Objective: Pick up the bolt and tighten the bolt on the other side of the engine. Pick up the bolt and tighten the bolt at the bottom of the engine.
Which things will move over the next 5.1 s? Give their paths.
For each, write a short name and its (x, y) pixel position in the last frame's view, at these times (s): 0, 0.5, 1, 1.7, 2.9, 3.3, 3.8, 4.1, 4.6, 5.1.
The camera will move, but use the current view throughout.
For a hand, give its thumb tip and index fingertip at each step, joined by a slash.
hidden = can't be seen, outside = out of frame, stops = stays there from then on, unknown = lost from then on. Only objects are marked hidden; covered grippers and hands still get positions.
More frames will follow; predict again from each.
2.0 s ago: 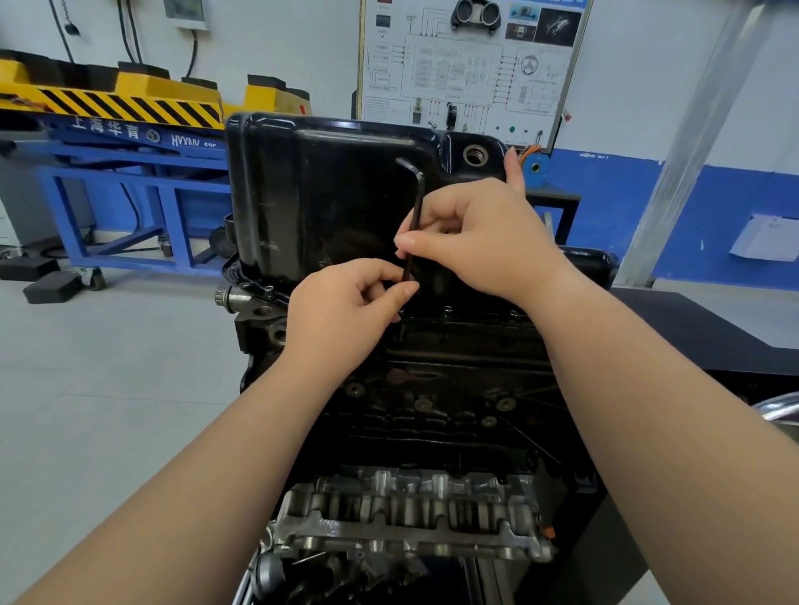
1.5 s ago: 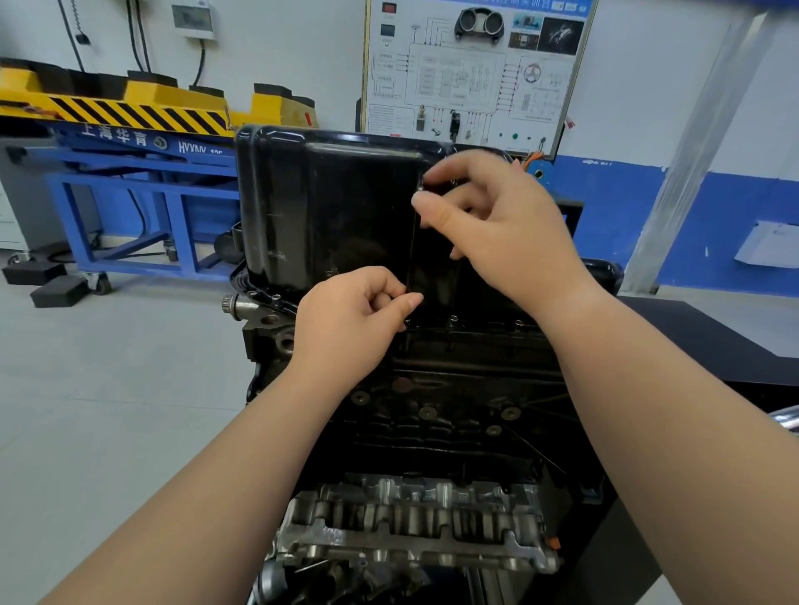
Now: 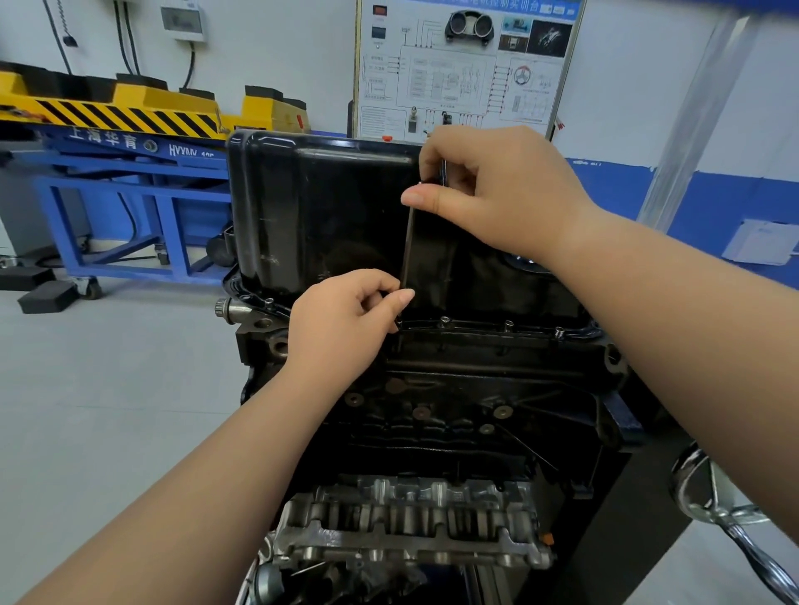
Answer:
black L-shaped hex key: (409, 231) (664, 258) outside outside outside outside (501, 361) (407, 292) (418, 256) (380, 235)
small silver socket bolt: hidden hidden hidden hidden hidden (756, 472) (366, 377) (276, 308) (326, 297) (322, 299)
small silver socket bolt: hidden hidden hidden outside outside outside (653, 399) (427, 298) (448, 278) hidden
left hand: (408, 286)/(409, 298) (628, 318)/(606, 335) outside outside outside (767, 481)/(768, 479) (382, 381)/(376, 386) (293, 312)/(285, 304) (339, 297)/(329, 293) (332, 298)/(326, 303)
right hand: (402, 184)/(424, 176) (656, 232)/(622, 245) outside outside outside outside (499, 286)/(481, 311) (418, 253)/(401, 271) (432, 227)/(409, 241) (387, 200)/(366, 237)

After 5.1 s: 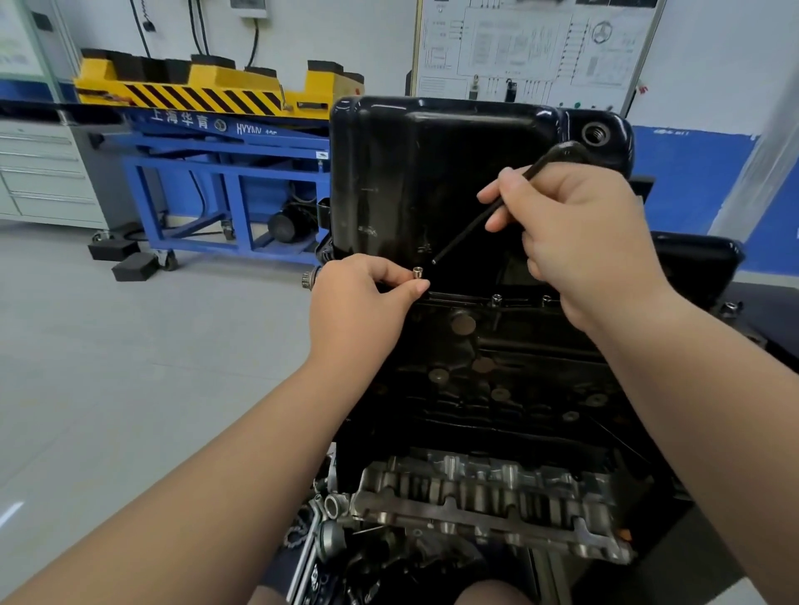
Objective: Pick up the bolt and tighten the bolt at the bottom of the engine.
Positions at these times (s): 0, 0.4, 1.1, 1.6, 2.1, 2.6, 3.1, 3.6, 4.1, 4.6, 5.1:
black L-shaped hex key: (494, 206) (461, 208) (450, 198) (436, 184) (420, 190) (435, 195) (428, 194) (442, 193) (434, 194) (423, 194) (434, 195)
right hand: (504, 168)/(481, 207) (447, 187)/(435, 220) (438, 168)/(431, 203) (416, 166)/(442, 206) (400, 184)/(425, 215) (421, 186)/(403, 206) (405, 188)/(437, 217) (438, 186)/(410, 206) (411, 186)/(424, 202) (406, 168)/(426, 207) (405, 171)/(420, 194)

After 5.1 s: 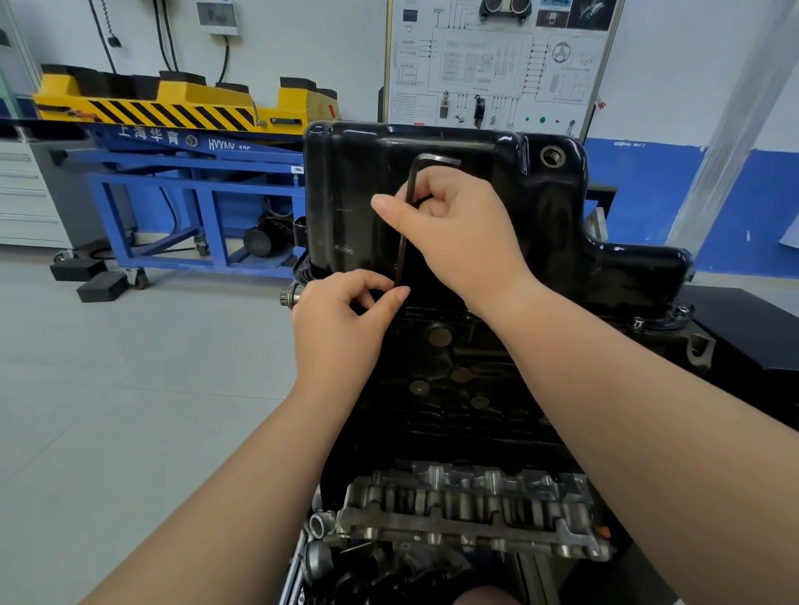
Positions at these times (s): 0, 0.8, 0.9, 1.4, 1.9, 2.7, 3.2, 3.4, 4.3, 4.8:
left hand: (408, 280)/(405, 283) (408, 283)/(400, 291) (407, 282)/(399, 290) (408, 281)/(398, 293) (408, 282)/(397, 299) (408, 283)/(395, 299) (408, 286)/(396, 297) (407, 285)/(395, 298) (408, 287)/(398, 294) (408, 288)/(399, 290)
right hand: (379, 192)/(394, 214) (390, 203)/(387, 208) (398, 204)/(381, 212) (378, 205)/(414, 227) (388, 207)/(407, 243) (403, 210)/(391, 235) (391, 203)/(392, 210) (405, 207)/(386, 218) (407, 214)/(386, 230) (395, 213)/(392, 219)

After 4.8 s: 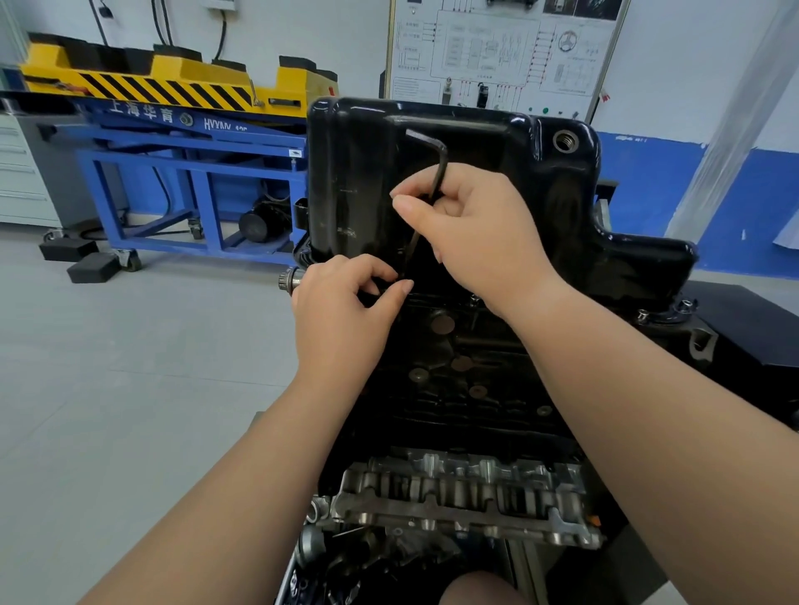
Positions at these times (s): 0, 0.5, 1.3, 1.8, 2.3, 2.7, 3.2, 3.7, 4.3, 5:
black L-shaped hex key: (427, 206) (411, 212) (416, 213) (414, 203) (423, 212) (411, 211) (420, 213) (414, 210) stops
left hand: (412, 274)/(402, 276) (415, 277)/(401, 277) (416, 276)/(399, 281) (410, 275)/(398, 280) (411, 275)/(399, 281) (414, 277)/(399, 278) (410, 276)/(403, 278) (415, 263)/(405, 271) (414, 261)/(399, 263) (421, 251)/(403, 256)
right hand: (402, 194)/(399, 201) (399, 198)/(412, 223) (392, 203)/(423, 225) (402, 201)/(385, 220) (394, 199)/(397, 204) (391, 205)/(410, 228) (395, 221)/(374, 211) (373, 218)/(411, 235) (378, 206)/(408, 213) (384, 206)/(413, 212)

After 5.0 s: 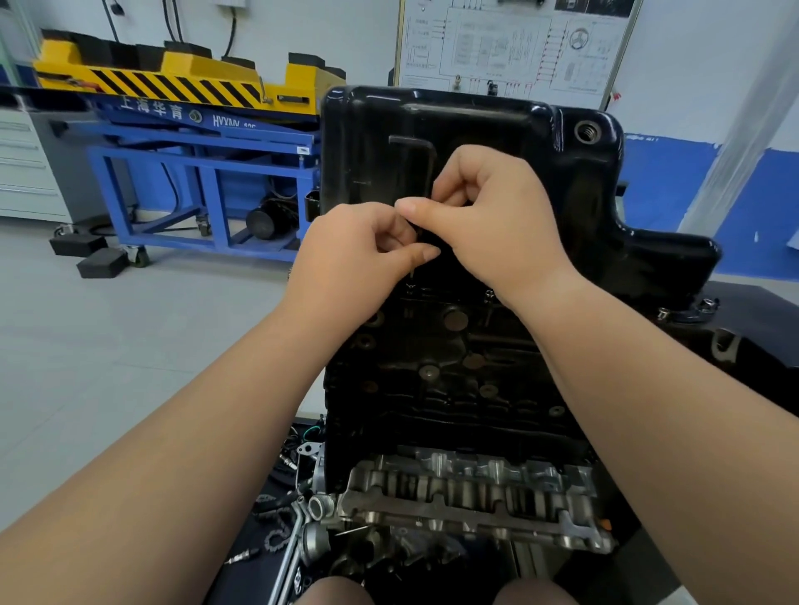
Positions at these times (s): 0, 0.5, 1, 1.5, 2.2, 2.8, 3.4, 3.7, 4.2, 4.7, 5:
black L-shaped hex key: (423, 202) (424, 209) (421, 212) (423, 203) (425, 205) (643, 255) outside outside outside outside outside
small silver socket bolt: (409, 289) hidden hidden hidden hidden (449, 296) stops
small silver socket bolt: hidden hidden hidden hidden hidden hidden outside outside (677, 403) (665, 404) (685, 419)
left hand: (435, 245)/(417, 250) (431, 247)/(415, 269) (428, 242)/(400, 267) (429, 241)/(407, 265) (429, 244)/(415, 273) (616, 304)/(590, 336) outside outside (675, 410)/(693, 424) (662, 411)/(679, 430) (679, 430)/(707, 446)
right hand: (399, 198)/(430, 204) (409, 202)/(426, 203) (415, 194)/(401, 196) (387, 143)/(459, 187) (387, 126)/(455, 181) (616, 253)/(580, 291) outside outside outside outside outside

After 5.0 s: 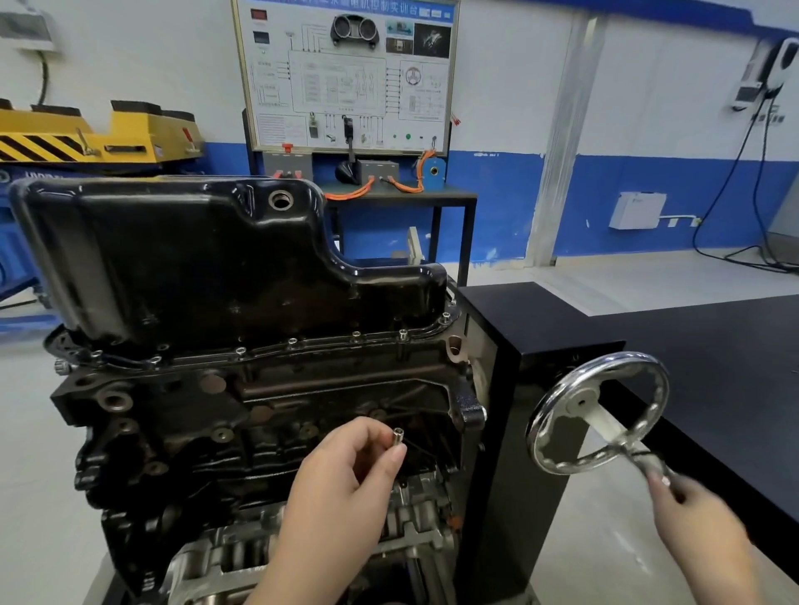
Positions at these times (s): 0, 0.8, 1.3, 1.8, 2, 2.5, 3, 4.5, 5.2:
black L-shaped hex key: (674, 490) (760, 519) (767, 511) (563, 557) (656, 529) (591, 481) hidden (595, 537) hidden
small silver socket bolt: (398, 435) (408, 429) (424, 443) (411, 450) (416, 453) (442, 456) (450, 465) (453, 505) (443, 504)
chrome handwheel with crank: (598, 412) (597, 414) (607, 418) (606, 419) (606, 419) (609, 421) (625, 429) (604, 417) hidden
left hand: (401, 444)/(407, 457) (416, 436)/(421, 447) (429, 453)/(434, 474) (417, 459)/(424, 469) (422, 462)/(429, 474) (446, 465)/(456, 482) (455, 478)/(458, 500) (460, 515)/(455, 522) (457, 514)/(450, 521)
right hand: (649, 470)/(652, 492) (715, 482)/(686, 482) (727, 468)/(709, 465) (538, 549)/(555, 582) (620, 496)/(641, 551) (560, 472)/(573, 447) (774, 487)/(791, 451) (562, 490)/(555, 505) unknown

